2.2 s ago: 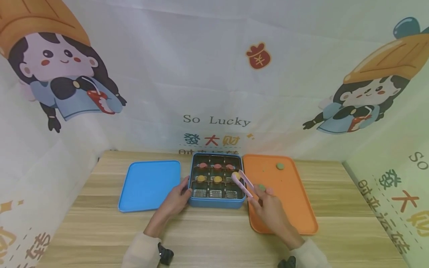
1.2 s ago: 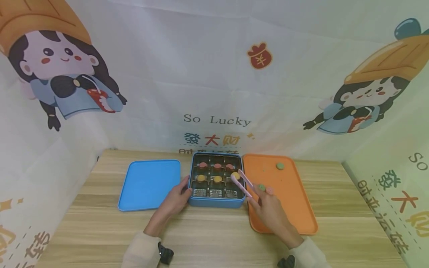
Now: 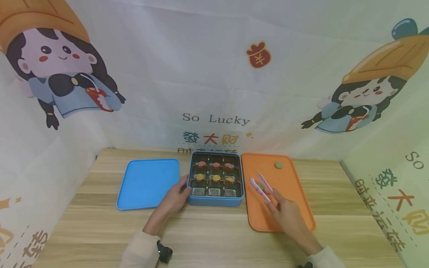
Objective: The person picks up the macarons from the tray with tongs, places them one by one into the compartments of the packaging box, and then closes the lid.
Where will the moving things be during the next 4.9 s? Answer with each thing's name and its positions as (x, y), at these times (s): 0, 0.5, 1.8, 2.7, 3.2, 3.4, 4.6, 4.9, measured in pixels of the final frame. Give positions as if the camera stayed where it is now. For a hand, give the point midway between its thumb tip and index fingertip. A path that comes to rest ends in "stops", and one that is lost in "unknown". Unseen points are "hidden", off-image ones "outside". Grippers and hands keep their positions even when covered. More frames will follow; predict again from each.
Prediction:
pink tongs: (267, 194) (270, 199) (264, 192) (249, 198) (249, 199) (251, 198) (281, 205) (279, 205)
green macaron: (261, 186) (260, 186) (254, 180) (237, 186) (230, 192) stops
right hand: (260, 191) (264, 196) (257, 191) (243, 195) (243, 195) (246, 196) (274, 204) (272, 205)

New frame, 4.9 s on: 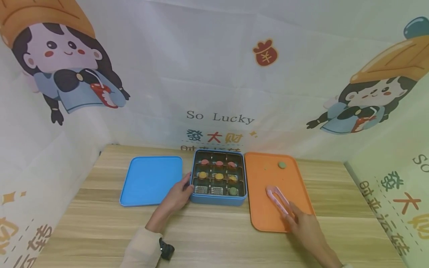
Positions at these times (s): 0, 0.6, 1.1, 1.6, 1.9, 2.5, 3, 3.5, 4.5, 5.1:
pink tongs: (282, 205) (271, 195) (256, 190) (242, 192) (236, 194) (234, 196) (239, 191) (274, 175) (288, 178) (286, 179)
pink macaron: (271, 189) (260, 181) (243, 175) (228, 179) (223, 182) (219, 183) (216, 191) stops
right hand: (275, 205) (266, 195) (252, 191) (240, 193) (235, 194) (232, 195) (237, 189) (265, 175) (278, 181) (278, 182)

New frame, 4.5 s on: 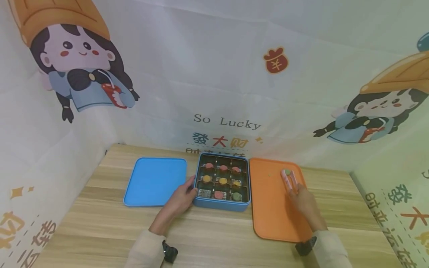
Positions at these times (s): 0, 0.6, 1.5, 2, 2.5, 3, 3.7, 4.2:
pink tongs: (292, 185) (291, 186) (280, 186) (261, 190) (241, 194) (225, 199) (220, 200) (226, 198)
green macaron: (288, 172) (287, 173) (273, 171) (253, 175) (232, 181) (213, 185) (208, 188) (206, 193)
right hand: (282, 188) (282, 189) (271, 189) (257, 191) (238, 196) (225, 198) (220, 199) (225, 197)

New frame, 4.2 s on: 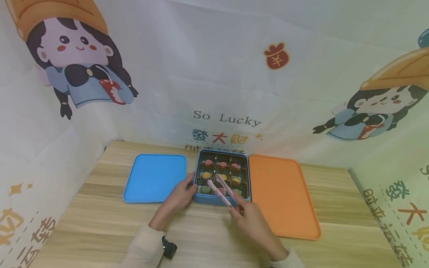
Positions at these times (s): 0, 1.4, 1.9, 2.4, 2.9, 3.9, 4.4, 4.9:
pink tongs: (226, 195) (281, 197) (281, 198) (285, 202) stops
left hand: (192, 173) (193, 174) (191, 174) (167, 166) (147, 163) (133, 161) (131, 169) (132, 167)
right hand: (225, 194) (275, 204) (274, 204) (252, 178) (203, 171) (170, 182) stops

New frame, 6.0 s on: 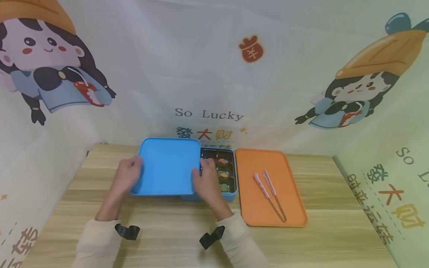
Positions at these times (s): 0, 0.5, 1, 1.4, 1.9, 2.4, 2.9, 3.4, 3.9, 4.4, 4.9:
blue square box lid: (167, 167) (176, 165) (188, 164) (191, 160) (196, 148) (201, 146) (203, 151) (204, 156) (207, 161) (208, 167) (208, 168)
left hand: (140, 161) (147, 160) (157, 153) (163, 148) (160, 142) (162, 141) (171, 147) (176, 158) (180, 159) (182, 166) (181, 167)
right hand: (193, 160) (202, 158) (213, 156) (217, 156) (223, 148) (231, 148) (227, 153) (223, 160) (223, 161) (225, 164) (225, 167)

